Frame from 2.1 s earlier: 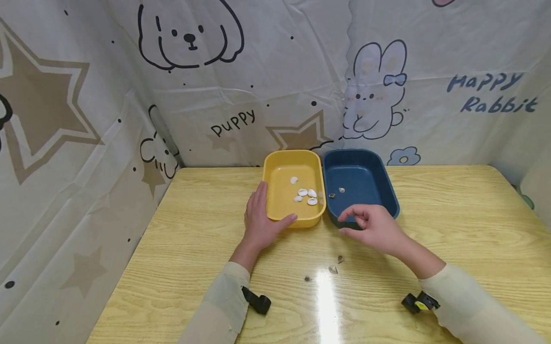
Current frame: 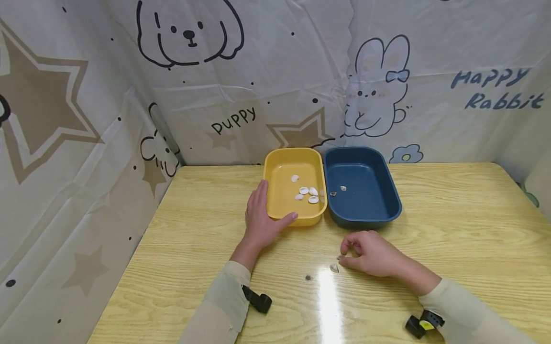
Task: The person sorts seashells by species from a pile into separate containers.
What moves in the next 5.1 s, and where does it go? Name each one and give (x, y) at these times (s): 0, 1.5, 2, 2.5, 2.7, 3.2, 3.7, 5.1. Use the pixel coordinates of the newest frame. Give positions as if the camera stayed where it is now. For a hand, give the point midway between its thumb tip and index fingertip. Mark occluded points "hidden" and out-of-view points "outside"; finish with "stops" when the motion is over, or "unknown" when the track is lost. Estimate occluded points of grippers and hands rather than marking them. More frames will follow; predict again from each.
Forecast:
small brown and white seashell: (340, 258) (340, 256) (339, 248) (338, 219) (338, 206) (341, 179) (341, 173) (333, 190)
right hand: (339, 256) (336, 256) (337, 247) (336, 221) (336, 207) (339, 181) (338, 173) (337, 173)

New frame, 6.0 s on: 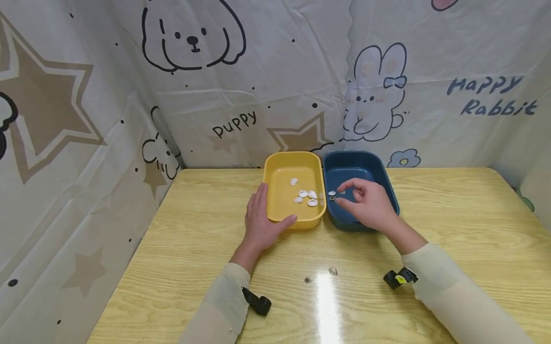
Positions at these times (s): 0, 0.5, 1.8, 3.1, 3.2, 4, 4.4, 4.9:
cream patterned seashell: (333, 271) (333, 271) (333, 271) (332, 269) (332, 267) (329, 227) (332, 195) (340, 172)
right hand: (335, 196) (332, 226) (331, 268) (329, 266) (330, 264) (328, 227) (331, 195) (339, 173)

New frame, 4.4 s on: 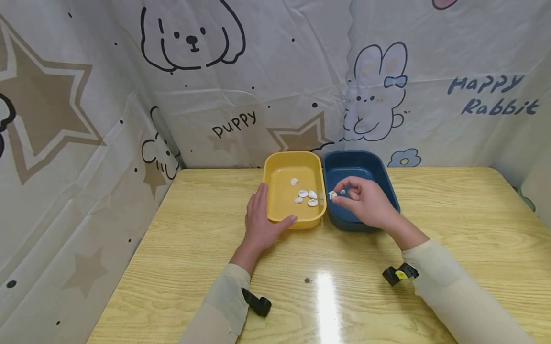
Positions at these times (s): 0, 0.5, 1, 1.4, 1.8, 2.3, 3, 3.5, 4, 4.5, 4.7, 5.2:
cream patterned seashell: (332, 195) (340, 172) (342, 170) (342, 173) (335, 182) stops
right hand: (331, 195) (339, 172) (342, 170) (342, 173) (341, 174) (341, 172) (329, 193) (318, 218) (307, 255) (305, 273) (305, 276) (306, 278)

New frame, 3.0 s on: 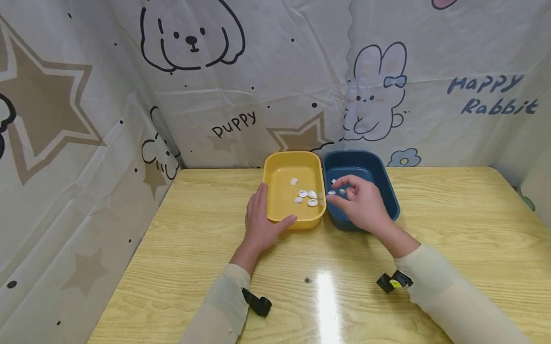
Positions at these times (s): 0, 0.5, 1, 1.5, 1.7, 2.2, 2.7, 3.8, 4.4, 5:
small dark gray seashell: (307, 280) (307, 280) (307, 280) (307, 280) (307, 280) (307, 280) (307, 280) (310, 273) (310, 270) (315, 240)
right hand: (329, 193) (317, 218) (307, 255) (305, 273) (305, 276) (305, 278) (306, 278) (308, 273) (307, 267) (313, 239)

